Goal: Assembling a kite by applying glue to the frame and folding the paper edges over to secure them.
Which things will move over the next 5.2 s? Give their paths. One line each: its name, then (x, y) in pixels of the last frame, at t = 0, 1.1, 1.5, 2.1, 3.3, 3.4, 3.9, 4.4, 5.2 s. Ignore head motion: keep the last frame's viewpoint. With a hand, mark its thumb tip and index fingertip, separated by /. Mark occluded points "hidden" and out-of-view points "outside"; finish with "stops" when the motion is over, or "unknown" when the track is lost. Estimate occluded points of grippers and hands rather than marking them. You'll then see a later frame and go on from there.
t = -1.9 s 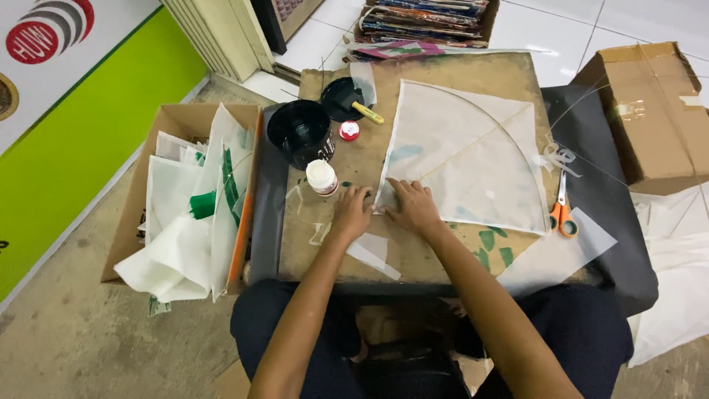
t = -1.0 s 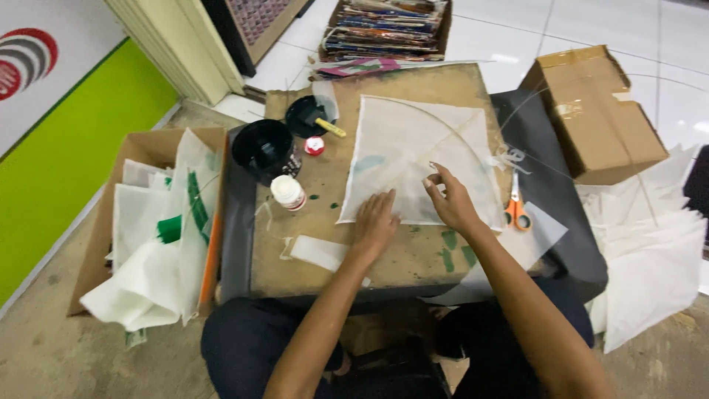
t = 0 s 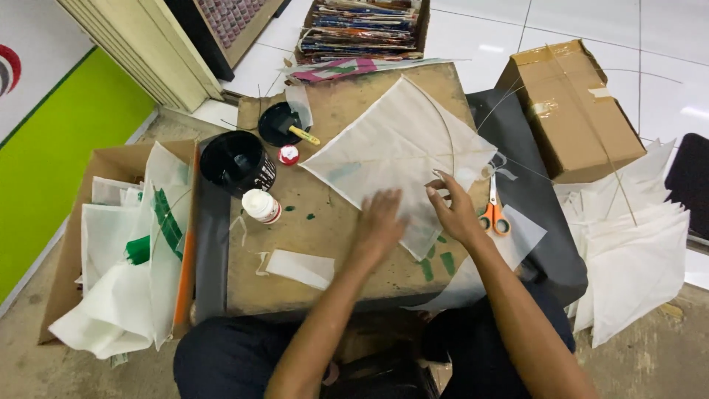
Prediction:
white paper kite with bamboo frame: (401, 164) (395, 160) (394, 160) (401, 158) (413, 165) (421, 166) (418, 159) (420, 158) (398, 152)
left hand: (411, 220)/(402, 193) (391, 227)/(385, 196) (390, 226)/(379, 199) (407, 240)/(400, 204) (400, 231)/(391, 202) (400, 227)/(391, 199) (374, 216)/(376, 193) (381, 218)/(374, 194) (370, 214)/(365, 192)
right hand: (428, 189)/(433, 171) (414, 200)/(419, 180) (423, 198)/(432, 176) (429, 215)/(436, 182) (411, 224)/(416, 190) (413, 223)/(418, 191) (420, 214)/(427, 183) (424, 215)/(434, 183) (408, 208)/(416, 176)

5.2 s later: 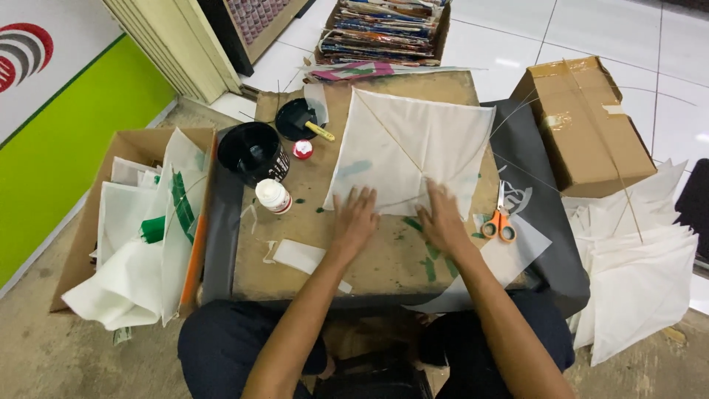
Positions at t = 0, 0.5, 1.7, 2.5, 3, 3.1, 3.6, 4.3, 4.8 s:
white paper kite with bamboo frame: (410, 153) (400, 170) (417, 179) (408, 188) (423, 207) stops
left hand: (378, 212)/(375, 190) (377, 206)/(360, 184) (381, 210)/(368, 179) (361, 218)/(360, 201) (356, 233)/(364, 213) (351, 230)/(359, 209) (294, 200)/(297, 182) (271, 208)/(254, 183) (277, 213)/(263, 184)
right hand: (416, 209)/(426, 178) (398, 222)/(402, 194) (399, 227)/(403, 196) (392, 230)/(389, 200) (374, 217)/(373, 187) (375, 222)/(371, 189) (325, 196)/(313, 168) (280, 200)/(275, 190) (284, 201)/(282, 196)

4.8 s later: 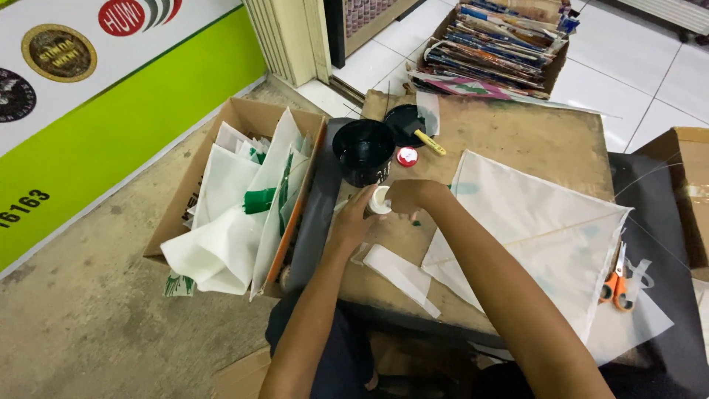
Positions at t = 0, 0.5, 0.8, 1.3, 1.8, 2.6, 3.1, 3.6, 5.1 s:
white paper kite with bamboo frame: (528, 244) (528, 244) (528, 244) (528, 244) (528, 244) (528, 244) (528, 244) (528, 244) (555, 260)
left hand: (383, 217)/(376, 185) (386, 220)/(384, 190) (388, 222)/(384, 192) (383, 221)/(384, 192) (383, 221)/(383, 190) (382, 222)/(385, 189) (384, 222)/(390, 193) (381, 223)/(389, 190) (438, 240)/(442, 228)
right hand: (395, 208)/(386, 201) (398, 217)/(393, 203) (397, 224)/(391, 206) (402, 215)/(393, 199) (405, 219)/(396, 208) (413, 227)/(391, 197) (409, 229)/(402, 218) (411, 228)/(399, 214) (505, 269)/(502, 235)

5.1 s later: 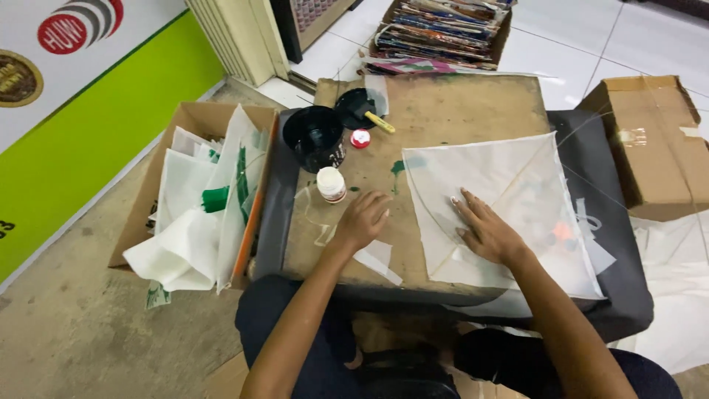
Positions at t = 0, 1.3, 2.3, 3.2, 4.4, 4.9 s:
left hand: (388, 211)/(391, 199) (397, 175)/(403, 145) (388, 155)/(397, 132) (395, 166)/(406, 155) (396, 174)/(410, 165) (389, 154)/(400, 135)
right hand: (456, 231)/(451, 199) (395, 175)/(403, 158) (405, 186)/(414, 161) (393, 216)/(409, 190) (403, 227)/(413, 201) (419, 219)/(423, 185)

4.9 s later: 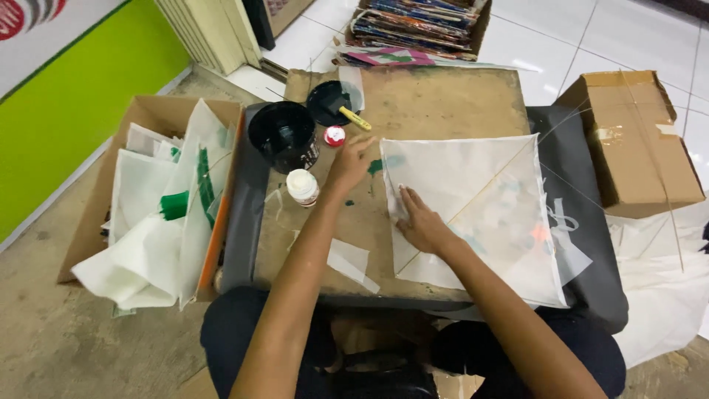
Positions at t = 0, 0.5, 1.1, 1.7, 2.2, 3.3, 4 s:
left hand: (365, 156)/(376, 135) (282, 171)/(290, 151) (309, 205)/(294, 174) (309, 204)/(306, 172) (308, 207)/(298, 170) (378, 174)/(388, 167) (379, 175)/(392, 168)
right hand: (398, 224)/(401, 188) (333, 185)/(324, 152) (324, 199)/(311, 187) (340, 203)/(327, 192) (332, 201)/(320, 193) (383, 231)/(389, 201) (381, 218)/(391, 189)

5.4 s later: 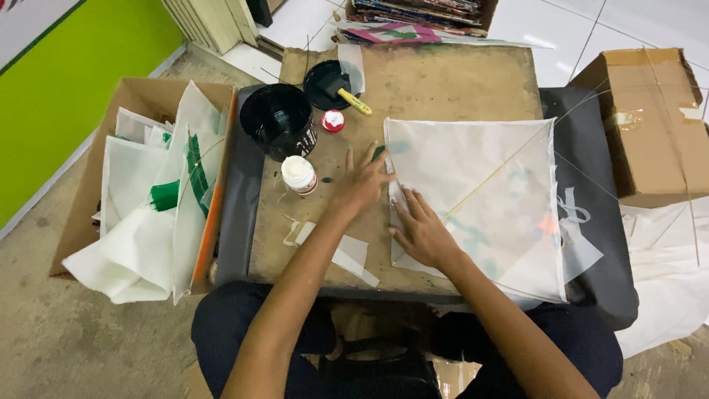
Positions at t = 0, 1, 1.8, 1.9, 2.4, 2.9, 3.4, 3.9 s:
small white glue jar: (299, 175) (299, 175) (298, 174) (298, 174) (311, 178) (324, 184) stops
left hand: (374, 183)/(398, 176) (373, 168)/(388, 153) (293, 186)/(279, 164) (297, 189)/(274, 162) (308, 198)/(298, 163) (306, 197)/(315, 166) stops
right hand: (387, 232)/(392, 201) (397, 248)/(404, 211) (321, 189)/(301, 163) (318, 186)/(299, 165) (333, 191)/(323, 176) (350, 209)/(337, 191) (340, 213)/(336, 194) (347, 216)/(334, 191)

